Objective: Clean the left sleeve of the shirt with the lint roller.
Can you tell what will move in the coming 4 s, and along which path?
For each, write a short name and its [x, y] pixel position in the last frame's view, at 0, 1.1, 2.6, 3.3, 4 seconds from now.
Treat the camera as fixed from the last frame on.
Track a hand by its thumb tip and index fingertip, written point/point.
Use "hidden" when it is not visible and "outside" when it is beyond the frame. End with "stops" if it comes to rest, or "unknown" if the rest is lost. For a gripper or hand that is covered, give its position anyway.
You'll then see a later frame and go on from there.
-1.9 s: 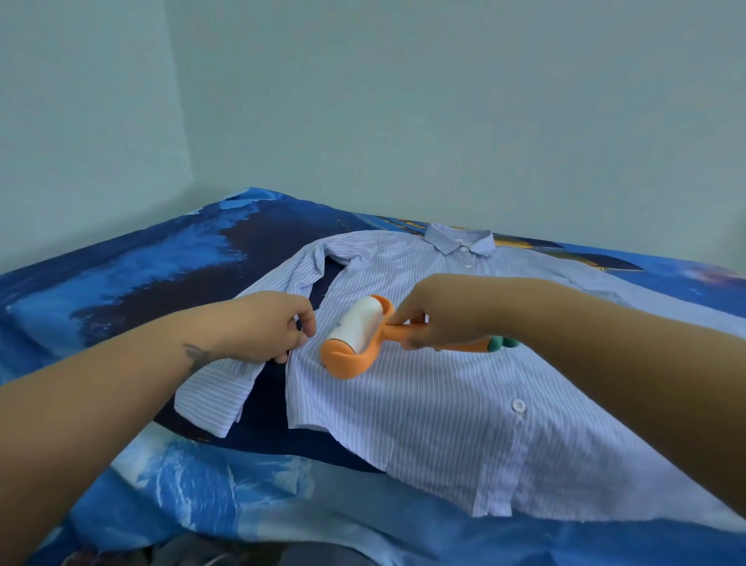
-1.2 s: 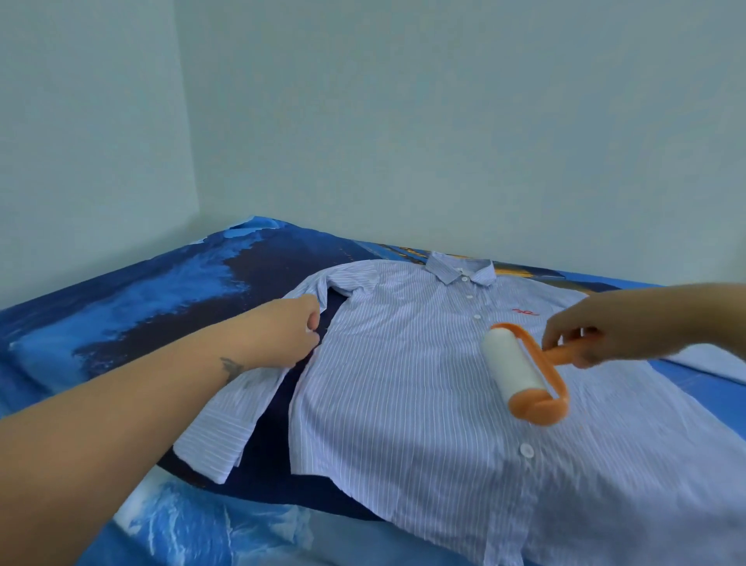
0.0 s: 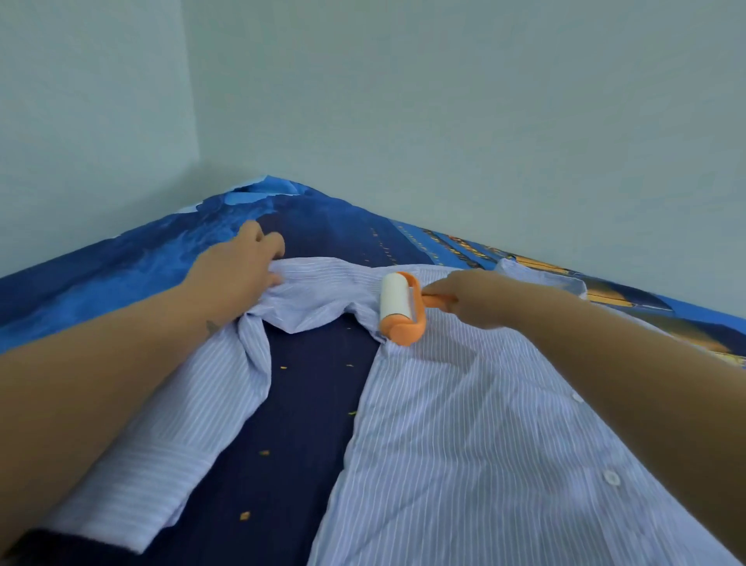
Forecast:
orange lint roller: [411, 306] [305, 288] [298, 305] [314, 283] [296, 291]
light blue striped shirt: [490, 420] [453, 399] [383, 482] [383, 425] [297, 453]
left hand: [277, 272]/[272, 256] [288, 330]/[286, 305] [117, 298]/[123, 301] [123, 297]/[149, 262] [0, 278]/outside
right hand: [448, 300]/[427, 304] [341, 278]/[320, 282] [330, 302]/[314, 297] [337, 276]/[327, 275] [316, 281]/[304, 276]

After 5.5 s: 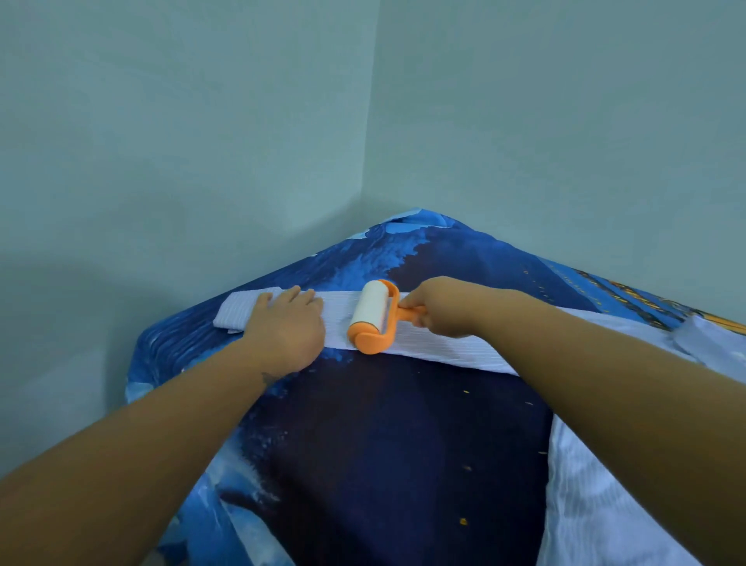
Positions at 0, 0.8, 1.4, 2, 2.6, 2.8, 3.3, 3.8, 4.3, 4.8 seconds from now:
orange lint roller: [384, 315] [293, 299] [495, 318] [455, 312] [615, 364] [714, 399] [669, 401] outside outside outside
left hand: [315, 316]/[319, 294] [253, 261]/[265, 250] [298, 313]/[297, 294] [392, 328]/[407, 302] [402, 314]/[419, 308] [468, 308]/[472, 305] [549, 350]/[561, 353] [550, 348]/[561, 351] [667, 414]/[667, 412] [650, 406]/[655, 406]
right hand: [414, 315]/[406, 321] [342, 298]/[330, 303] [526, 316]/[505, 317] [495, 314]/[463, 313] [664, 364]/[632, 369] outside/[712, 394] [673, 410]/[666, 417] outside outside outside

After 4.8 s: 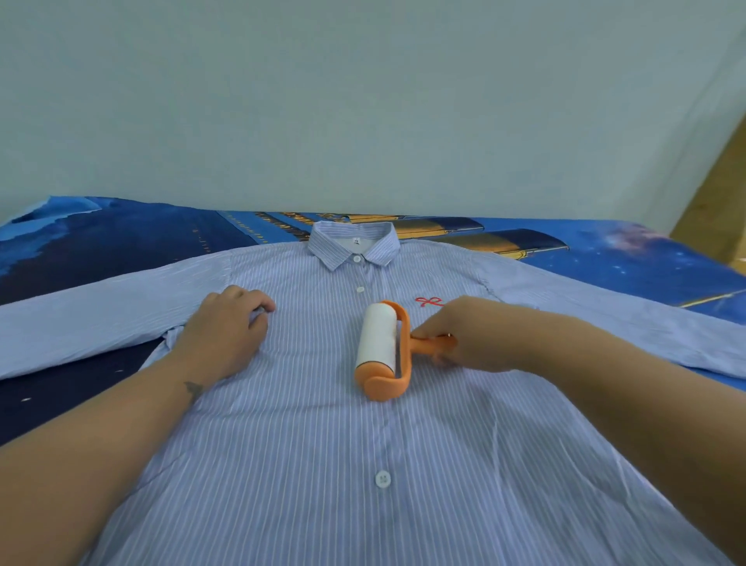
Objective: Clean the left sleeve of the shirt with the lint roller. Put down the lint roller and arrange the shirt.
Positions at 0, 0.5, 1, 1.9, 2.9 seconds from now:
orange lint roller: [399, 348] [496, 291] [510, 229] [546, 240] [534, 242]
light blue striped shirt: [361, 408] [361, 408] [361, 408] [380, 331] [361, 345]
left hand: [260, 314]/[272, 310] [304, 290]/[315, 289] [482, 252]/[488, 227] [416, 227]/[421, 227] [247, 244]/[275, 241]
right hand: [429, 350]/[413, 354] [525, 301]/[502, 292] [535, 246]/[525, 238] [503, 239]/[494, 229] [437, 249]/[415, 242]

